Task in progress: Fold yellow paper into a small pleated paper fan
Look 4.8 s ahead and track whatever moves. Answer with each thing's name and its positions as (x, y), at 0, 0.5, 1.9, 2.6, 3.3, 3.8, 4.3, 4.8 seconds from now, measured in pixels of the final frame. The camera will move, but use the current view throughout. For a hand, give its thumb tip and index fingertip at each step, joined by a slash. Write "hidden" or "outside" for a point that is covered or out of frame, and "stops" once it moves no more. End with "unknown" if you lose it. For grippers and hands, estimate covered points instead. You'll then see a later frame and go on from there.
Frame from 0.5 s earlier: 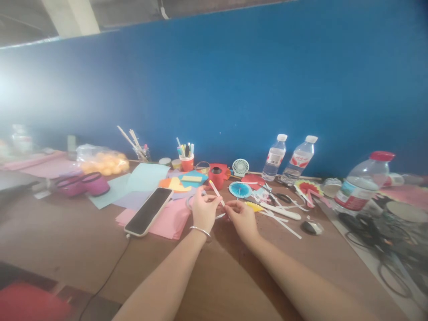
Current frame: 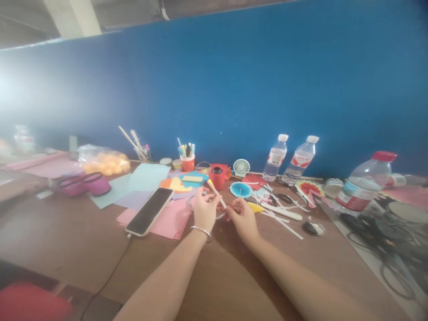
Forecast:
folded yellow paper strip with white tape: (215, 190) (215, 189) (231, 193) (221, 191) (223, 193) (225, 195) (222, 192) (218, 192)
black-handled scissors: (279, 198) (279, 198) (279, 198) (279, 198) (276, 196) (281, 186) (263, 197) (239, 213)
left hand: (220, 195)/(210, 192) (221, 195)/(209, 190) (228, 201)/(226, 192) (221, 195)/(222, 193) (224, 198)/(226, 196) (225, 199)/(227, 197) (222, 196)/(222, 193) (218, 195)/(220, 191)
right hand: (227, 207)/(234, 208) (227, 205)/(233, 208) (233, 197)/(231, 196) (279, 200)/(277, 201) (276, 201)/(276, 198) (280, 190)/(282, 186) unknown

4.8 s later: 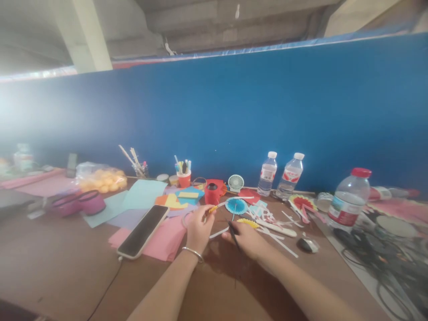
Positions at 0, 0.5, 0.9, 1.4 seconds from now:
left hand: (212, 212)/(215, 208) (218, 215)/(221, 212) stops

